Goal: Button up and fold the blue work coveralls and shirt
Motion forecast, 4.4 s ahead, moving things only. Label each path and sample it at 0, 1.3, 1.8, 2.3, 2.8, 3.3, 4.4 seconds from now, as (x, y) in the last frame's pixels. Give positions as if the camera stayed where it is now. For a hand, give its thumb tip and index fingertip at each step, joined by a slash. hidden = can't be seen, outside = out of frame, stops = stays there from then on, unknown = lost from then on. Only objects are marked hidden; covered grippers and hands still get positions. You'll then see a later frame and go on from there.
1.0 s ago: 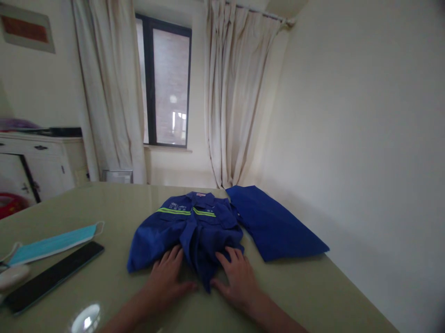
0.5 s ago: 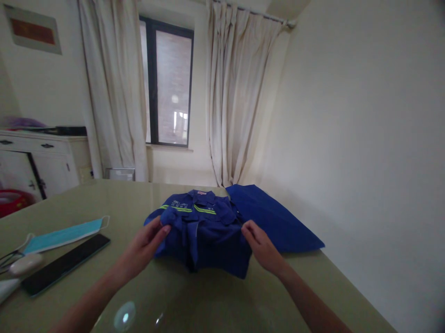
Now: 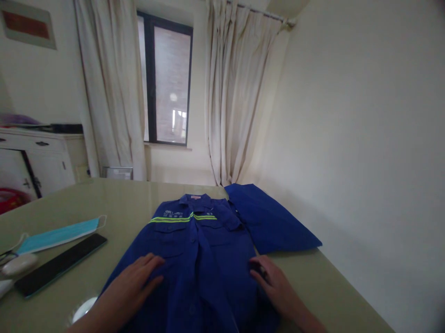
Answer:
blue work shirt with reflective stripes: (195, 252) (199, 254) (200, 257) (201, 253) (198, 254) (199, 250) (193, 238)
left hand: (161, 276)/(165, 268) (174, 232)/(177, 223) unknown
right hand: (252, 268)/(249, 261) (224, 233)/(223, 225) (224, 233)/(223, 225) (224, 233)/(223, 225) (225, 230)/(225, 224) (259, 205)/(260, 200) (205, 276)/(201, 266)

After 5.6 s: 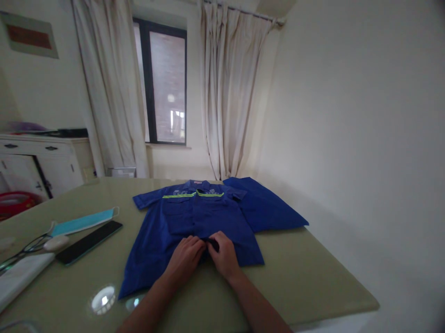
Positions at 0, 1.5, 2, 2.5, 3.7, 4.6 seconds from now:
blue work shirt with reflective stripes: (194, 223) (194, 224) (193, 223) (192, 224) (191, 232) (193, 229)
left hand: (203, 247)/(206, 251) (202, 246)/(206, 244) (202, 246)/(201, 241) (199, 249)/(196, 243) (184, 272)/(192, 257) (195, 247)/(196, 244)
right hand: (211, 244)/(207, 243) (208, 248)/(204, 248) (205, 249)/(202, 250) (202, 251)/(198, 254) (210, 255)/(217, 255) (205, 243)/(201, 237)

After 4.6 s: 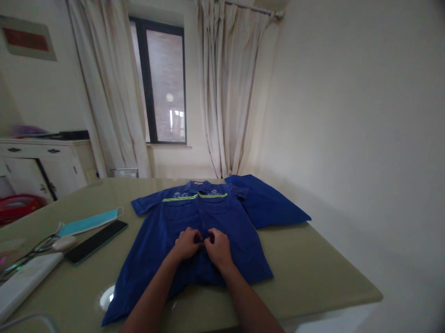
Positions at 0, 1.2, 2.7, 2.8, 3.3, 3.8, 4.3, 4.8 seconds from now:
right hand: (209, 240)/(205, 234) (208, 238)/(205, 233) (204, 238)/(199, 237) (204, 238)/(199, 236) (208, 241)/(201, 236) (207, 241)/(207, 238) (208, 240)/(207, 241) (208, 243)/(205, 244)

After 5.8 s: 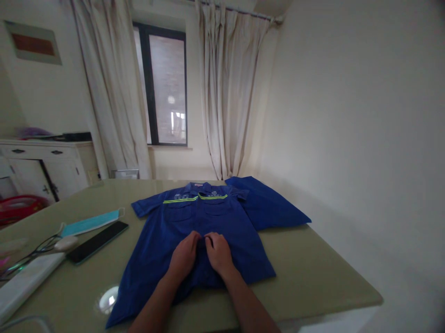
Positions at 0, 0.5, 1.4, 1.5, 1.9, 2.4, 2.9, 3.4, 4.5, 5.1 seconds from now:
blue work shirt with reflective stripes: (198, 228) (197, 244) stops
left hand: (196, 238)/(202, 240) (187, 267)/(197, 251) (199, 237)/(200, 239) (198, 239)/(200, 240) (198, 240)/(200, 241) (200, 241)/(202, 239) (201, 240)/(203, 235) (200, 242)/(204, 239) (200, 239)/(202, 237) (201, 237)/(201, 236)
right hand: (209, 237)/(203, 238) (197, 240)/(203, 234) (203, 235)/(205, 234) (202, 236)/(205, 233) (201, 238)/(205, 233) (201, 239)/(204, 237) (205, 237)/(203, 239) (206, 237)/(204, 231) (208, 234)/(203, 233) (204, 240)/(200, 236)

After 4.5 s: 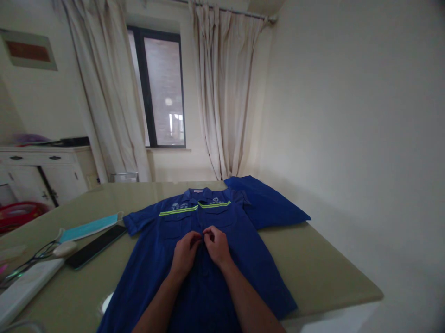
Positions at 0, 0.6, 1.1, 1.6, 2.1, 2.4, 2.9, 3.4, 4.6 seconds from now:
right hand: (207, 235)/(202, 234) (203, 241)/(200, 237) (202, 246)/(199, 240) (203, 238)/(205, 232) stops

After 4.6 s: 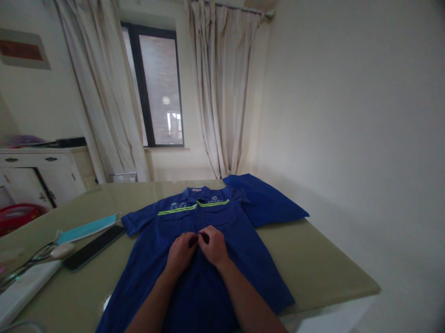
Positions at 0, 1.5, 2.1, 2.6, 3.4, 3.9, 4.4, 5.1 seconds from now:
left hand: (194, 241)/(198, 241) (193, 241)/(197, 238) (194, 239)/(198, 237) (195, 236)/(196, 235) (196, 242)/(197, 240) (196, 243)/(199, 240) (199, 242)/(201, 240) (189, 238)/(195, 229)

